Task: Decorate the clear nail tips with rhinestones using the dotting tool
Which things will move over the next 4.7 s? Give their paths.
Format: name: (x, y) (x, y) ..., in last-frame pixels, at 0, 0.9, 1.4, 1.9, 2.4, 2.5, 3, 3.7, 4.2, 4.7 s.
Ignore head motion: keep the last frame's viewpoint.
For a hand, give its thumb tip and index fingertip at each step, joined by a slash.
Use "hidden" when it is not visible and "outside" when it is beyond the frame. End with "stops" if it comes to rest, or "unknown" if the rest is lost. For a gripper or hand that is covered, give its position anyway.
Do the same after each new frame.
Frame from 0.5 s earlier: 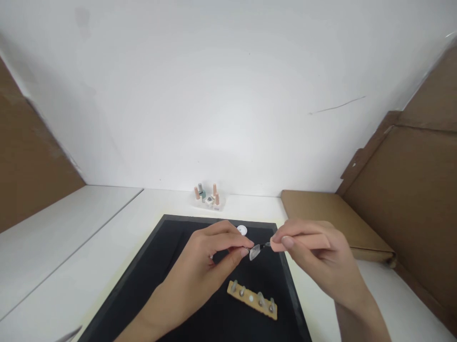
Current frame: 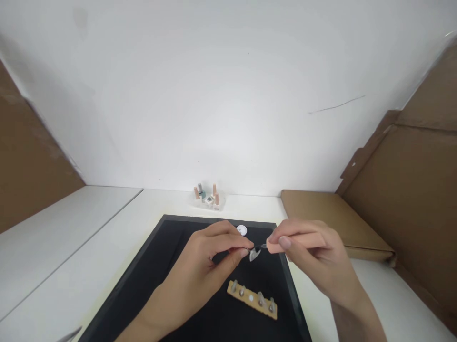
peach-handled nail polish brush: (293, 242) (297, 250) (304, 248) (306, 248) (302, 257) (309, 256) (318, 253) (315, 251) stops
clear nail tip on metal stand: (254, 253) (252, 249) (246, 241) (246, 244) (246, 245) (245, 247) (251, 240) (251, 261) stops
left hand: (260, 248)/(275, 253) (259, 244)/(271, 251) (258, 242)/(267, 247) (261, 247)/(264, 258) (261, 249)/(266, 258) (261, 249)/(266, 261) (269, 244)/(271, 244) (271, 262)/(271, 253) (246, 249)/(250, 241) (232, 257)/(233, 243)
right hand: (291, 235)/(285, 254) (296, 248)/(285, 261) (301, 245)/(289, 252) (302, 241)/(294, 253) (297, 248)/(294, 261) (303, 246)/(298, 257) (315, 243)/(307, 254) stops

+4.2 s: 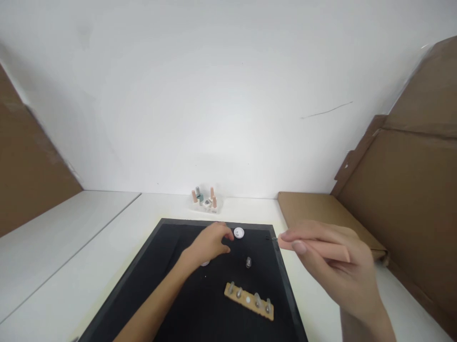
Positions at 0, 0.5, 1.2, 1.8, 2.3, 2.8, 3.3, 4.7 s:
peach-handled nail polish brush: (308, 246) (308, 246) (310, 247) (308, 252) (288, 234) (277, 241) (274, 240) (275, 234)
left hand: (245, 251)/(248, 243) (231, 259)/(232, 246) (246, 244)/(249, 219) (239, 228)/(264, 235) (246, 229)/(255, 233) (258, 238)/(260, 239) (260, 238)/(260, 242) (256, 220)/(260, 251)
right hand: (307, 237)/(301, 250) (307, 239)/(302, 251) (305, 238)/(301, 249) (303, 248)/(293, 246) (290, 241)/(277, 234) (280, 243)/(268, 249) (280, 247)/(271, 249) (282, 243)/(278, 246)

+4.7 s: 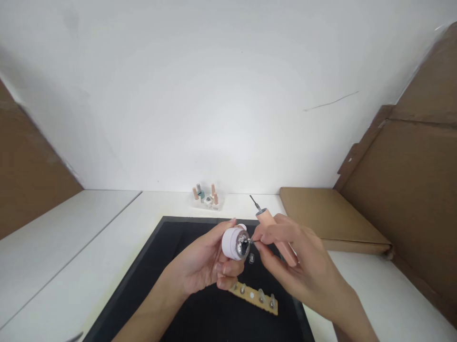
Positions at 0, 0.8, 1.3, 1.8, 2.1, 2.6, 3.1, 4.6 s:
peach-handled nail polish brush: (274, 233) (273, 225) (270, 223) (267, 225) (278, 219) (286, 210) (316, 240) (286, 239)
small white gel jar with foil seal: (236, 243) (240, 248) (239, 252) (237, 258) (236, 250) (235, 242) (234, 232) (237, 237)
left hand: (255, 218)/(258, 250) (260, 228)/(256, 248) (265, 239)/(258, 245) (264, 253)/(254, 248) (261, 239)/(248, 243) (251, 222)/(244, 254) (243, 216)/(246, 263) (248, 221)/(261, 280)
right hand: (281, 242)/(277, 246) (279, 239)/(281, 240) (279, 242)/(272, 245) (277, 244)/(266, 242) (281, 240)/(290, 233) (288, 229)/(299, 215) (314, 247)/(308, 235) (291, 242)/(275, 227)

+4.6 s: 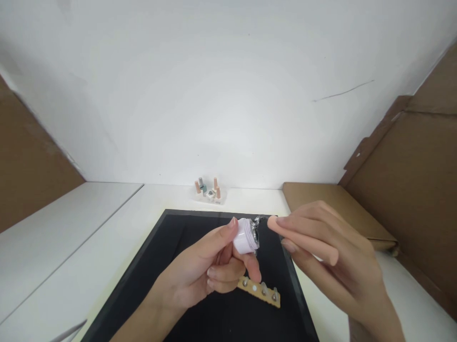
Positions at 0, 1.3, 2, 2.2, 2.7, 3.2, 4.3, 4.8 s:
peach-handled nail polish brush: (300, 238) (308, 215) (346, 208) (342, 206) (325, 209) (338, 227) (366, 204) (365, 209)
small white gel jar with foil seal: (246, 236) (245, 235) (241, 246) (228, 255) (221, 251) (225, 260) stops
left hand: (258, 218)/(272, 282) (249, 210)/(269, 258) (259, 250)/(252, 237) (248, 259)/(243, 250) (234, 255)/(234, 241) (238, 250)/(236, 232) (272, 259)/(270, 250) (274, 255)/(271, 246)
right hand: (304, 241)/(289, 225) (325, 196)/(321, 231) (364, 192)/(368, 227) (359, 192)/(355, 218) (353, 198)/(337, 219) (358, 218)/(345, 246) (386, 205)/(380, 211) (380, 205)/(373, 206)

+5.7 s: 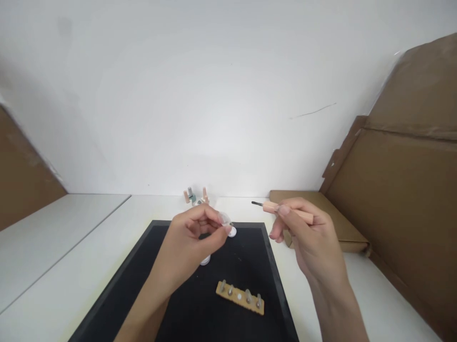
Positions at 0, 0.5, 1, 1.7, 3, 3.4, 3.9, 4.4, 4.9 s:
peach-handled nail polish brush: (284, 211) (264, 204) (262, 221) (277, 224) (283, 221) (269, 222) (267, 224) (267, 223) (276, 220)
clear nail tip on metal stand: (225, 219) (232, 230) (235, 225) (235, 230) (238, 228) (241, 230) (242, 231) (241, 234) (239, 230)
left hand: (248, 226)/(240, 228) (250, 234)/(247, 234) (251, 234)/(249, 232) (249, 238)/(245, 238) (247, 232)/(250, 232) (242, 230)/(252, 230) (240, 231)/(249, 235) (240, 234)/(248, 241) (239, 231)/(244, 237)
right hand: (293, 206)/(288, 216) (276, 198)/(271, 202) (264, 233)/(255, 217) (287, 231)/(276, 212) (284, 230)/(276, 208) (266, 228)/(262, 227) (265, 227)/(263, 233) (264, 228)/(263, 232) (270, 225)/(268, 225)

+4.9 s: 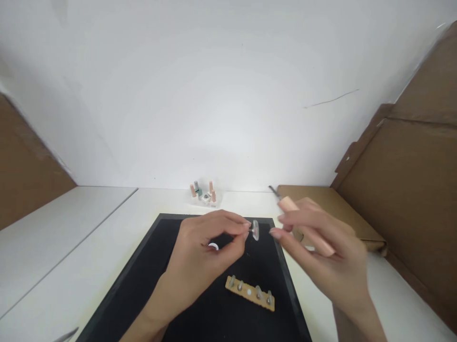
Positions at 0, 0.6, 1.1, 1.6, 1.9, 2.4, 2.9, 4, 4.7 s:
peach-handled nail polish brush: (303, 222) (318, 246) (310, 243) (305, 246) (320, 252) (316, 254) (314, 257) (318, 255) (318, 254)
clear nail tip on metal stand: (255, 230) (252, 228) (255, 232) (256, 232) (256, 231) (256, 231) (255, 230) (253, 232) (253, 242)
left hand: (256, 232)/(263, 240) (273, 236)/(268, 235) (275, 241)/(271, 243) (277, 240)/(271, 240) (274, 240)/(271, 239) (276, 239)/(271, 240) (275, 238)/(270, 238) (274, 240)/(268, 240) (270, 245)/(268, 246)
right hand: (293, 228)/(294, 228) (313, 243)/(298, 231) (303, 232)/(298, 243) (296, 237)/(296, 247) (312, 244)/(301, 254) (307, 243)/(300, 247) (302, 250)/(296, 248) (311, 240)/(300, 251) (310, 240)/(297, 254)

